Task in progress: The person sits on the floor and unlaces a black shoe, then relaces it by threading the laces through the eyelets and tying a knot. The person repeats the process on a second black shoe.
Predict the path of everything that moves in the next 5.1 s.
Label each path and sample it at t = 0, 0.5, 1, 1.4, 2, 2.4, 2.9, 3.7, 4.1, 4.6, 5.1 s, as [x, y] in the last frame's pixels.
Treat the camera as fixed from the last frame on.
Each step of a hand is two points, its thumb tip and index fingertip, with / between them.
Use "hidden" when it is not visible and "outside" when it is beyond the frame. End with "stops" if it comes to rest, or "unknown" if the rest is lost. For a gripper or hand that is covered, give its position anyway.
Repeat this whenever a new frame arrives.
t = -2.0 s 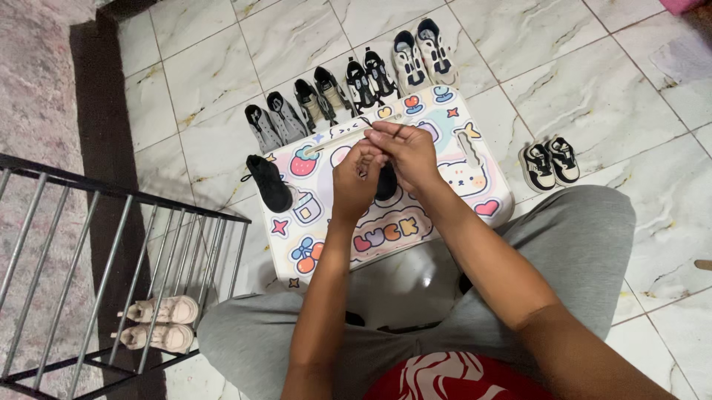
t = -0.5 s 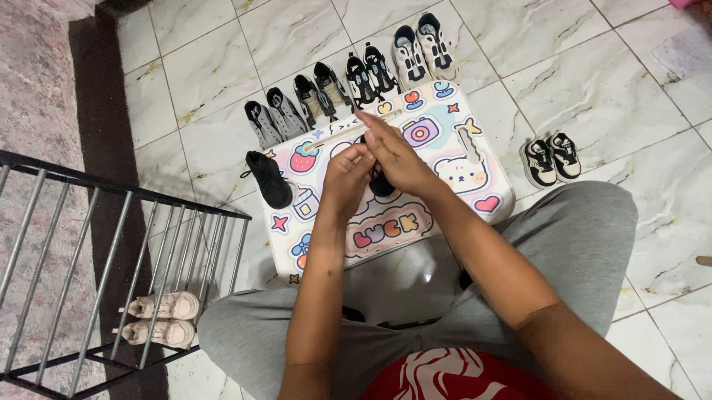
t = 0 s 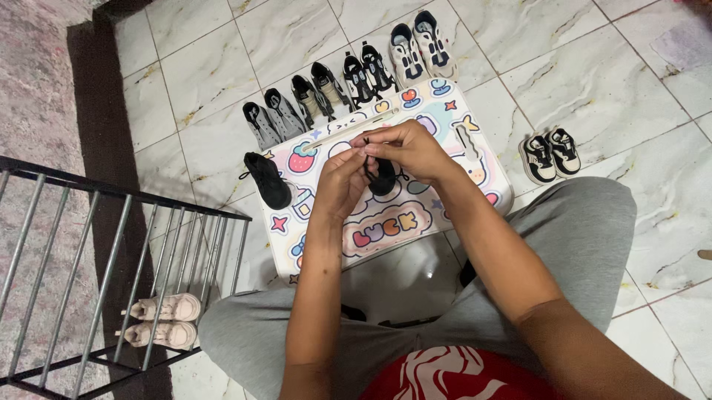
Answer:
black shoelace: [367, 151] [367, 142] [369, 144] [377, 125] [367, 93] [375, 131] [390, 124] [353, 193] [338, 200] [340, 198] [340, 194]
small black shoe: [380, 172] [380, 172] [380, 172] [400, 177] [397, 179] [394, 181] [390, 177] [384, 177] [384, 171] stops
left hand: [361, 152]/[369, 153] [371, 154]/[378, 151] [387, 148]/[384, 144] [400, 151]/[396, 152] [402, 174]/[401, 169] [396, 172]/[399, 171] [391, 170]/[393, 168] [317, 185]/[315, 189] [396, 207]/[402, 190] stops
right hand: [368, 148]/[357, 142] [371, 143]/[365, 138] [360, 133]/[352, 125] [355, 83]/[343, 81] outside [340, 53]/[338, 61] [391, 54]/[378, 55] [439, 150]/[431, 140] [402, 171]/[394, 160] [404, 174]/[403, 172] [413, 175]/[407, 163]

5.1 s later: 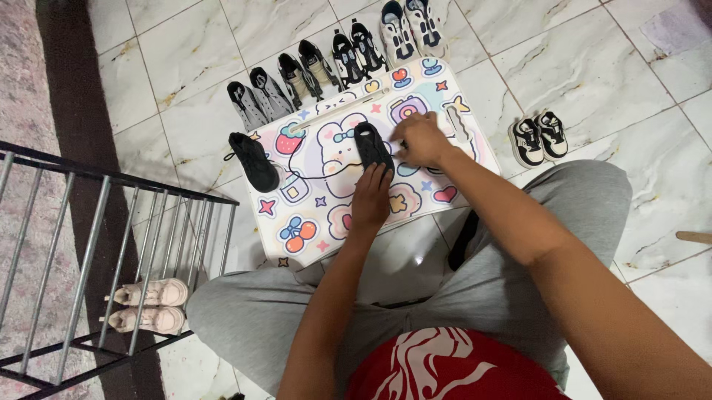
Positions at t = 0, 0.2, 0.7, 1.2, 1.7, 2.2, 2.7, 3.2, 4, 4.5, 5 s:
black shoelace: [328, 176] [329, 175] [338, 173] [340, 174] [340, 165] [393, 152] [392, 150] [394, 150] [442, 145] [442, 146] [380, 146]
left hand: [386, 190]/[389, 170] [385, 189]/[389, 170] [381, 193]/[385, 171] [380, 191]/[385, 169] [383, 193]/[386, 171] [383, 192]/[386, 169] [383, 192]/[386, 170] [383, 192]/[386, 170] [382, 190]/[386, 169] [382, 191]/[386, 170] [377, 162]/[373, 152]
right hand: [402, 157]/[396, 145] [393, 155]/[389, 156] [408, 157]/[409, 158] [389, 158]/[387, 157] [388, 162]/[388, 154] [409, 155]/[403, 149] [407, 153]/[400, 151] [405, 151]/[402, 151] [391, 161]/[392, 153] [391, 157]/[388, 150] [379, 141]/[379, 142]

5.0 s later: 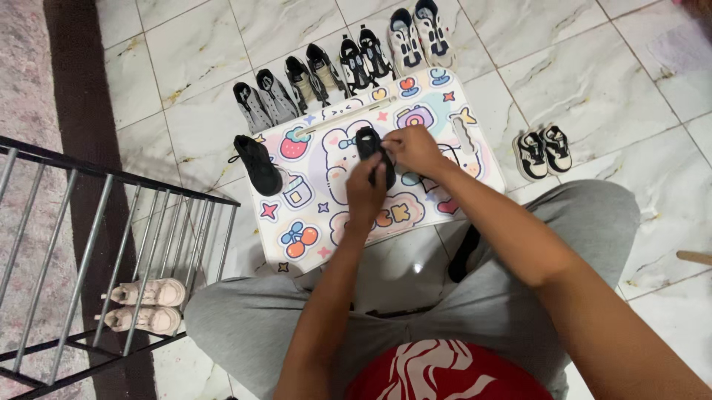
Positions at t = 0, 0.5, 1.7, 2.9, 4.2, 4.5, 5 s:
black shoelace: [385, 151] [341, 149] [327, 146] [347, 149] [352, 146] [357, 154] [349, 151]
small black shoe: [375, 156] [374, 166] [375, 177] [377, 166] stops
left hand: [381, 166]/[378, 157] [307, 137]/[314, 132] [296, 151]/[289, 140] [351, 156]/[346, 141] [342, 152]/[334, 128] [354, 149]/[352, 149] [337, 149]/[334, 156]
right hand: [384, 146]/[384, 146] [363, 154]/[361, 156] [361, 148]/[361, 152] [359, 151]/[357, 156] [367, 140]/[370, 147] [370, 141]/[371, 148] [379, 125]/[378, 131]

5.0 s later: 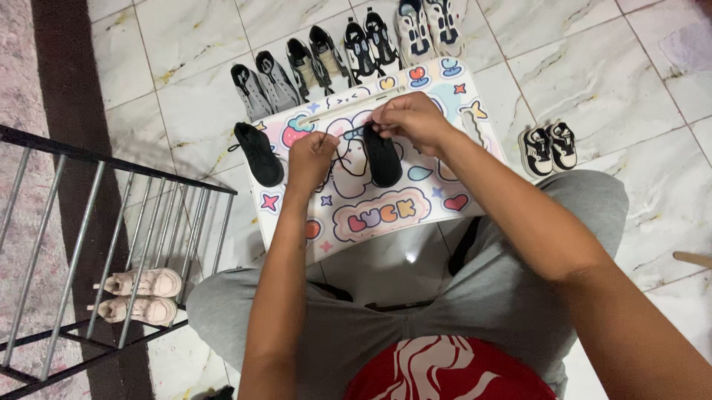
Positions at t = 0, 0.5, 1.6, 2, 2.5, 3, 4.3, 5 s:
black shoelace: [348, 142] [353, 150] [348, 142] [348, 142] [348, 145] [346, 144] [321, 140] [355, 165]
left hand: [336, 140]/[333, 147] [332, 129]/[347, 128] [333, 123]/[336, 118] [332, 123]/[339, 120] [333, 124]/[339, 122] [332, 122]/[337, 119] [268, 126]/[273, 125] [348, 145]/[347, 152]
right hand: [380, 117]/[379, 122] [365, 107]/[362, 120] [343, 121]/[341, 119] [345, 124]/[342, 119] [344, 127]/[343, 123] [347, 127]/[341, 120] [347, 145]/[346, 155] [364, 149]/[362, 155]

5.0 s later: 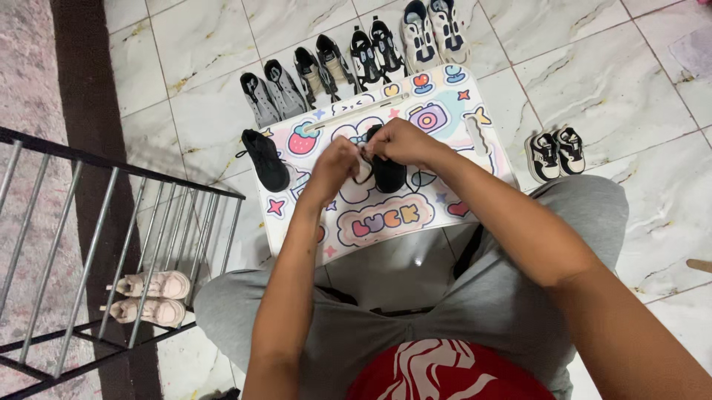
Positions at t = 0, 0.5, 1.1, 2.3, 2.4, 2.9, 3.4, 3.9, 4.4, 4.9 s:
black shoelace: [363, 167] [342, 149] [340, 154] [353, 154] [352, 154] [351, 153] [352, 154] [349, 154] [338, 140] [337, 134]
left hand: [356, 146]/[355, 154] [313, 151]/[309, 153] [310, 165]/[307, 165] [343, 136]/[347, 133] [344, 137]/[348, 134] [344, 134]/[348, 130] [344, 133]/[346, 125] [339, 134]/[336, 122] [327, 129]/[325, 119] [325, 131]/[333, 126]
right hand: [372, 150]/[370, 156] [375, 152]/[379, 161] [379, 140]/[380, 150] [356, 137]/[352, 131] [354, 136]/[350, 131] [354, 136]/[350, 129] [352, 139]/[346, 129] [351, 137]/[343, 128] [352, 118]/[343, 103] [340, 139]/[345, 154]

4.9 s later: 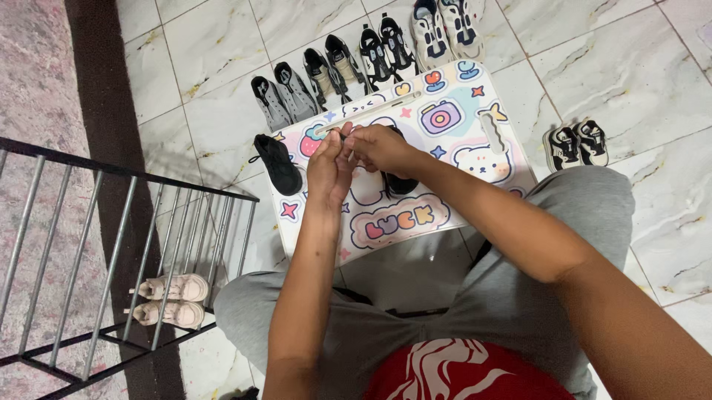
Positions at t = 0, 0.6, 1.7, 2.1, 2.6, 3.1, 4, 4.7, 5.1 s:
black shoelace: [345, 138] [334, 157] [371, 151] [378, 147] [364, 167] [366, 164] [369, 139] [345, 151] [346, 156]
left hand: [333, 135]/[341, 130] [292, 144]/[285, 141] [326, 133]/[330, 117] [377, 152]/[386, 158] [366, 156]/[370, 172] [367, 158]/[371, 174] [367, 156]/[375, 168] [330, 139]/[343, 134] [327, 136]/[339, 139]
right hand: [348, 143]/[353, 157] [363, 160]/[371, 175] [385, 139]/[396, 150] [383, 143]/[395, 153] [416, 133]/[413, 142] [377, 161]/[373, 168] [382, 117]/[382, 118] [358, 162]/[358, 167] [355, 160]/[364, 167]

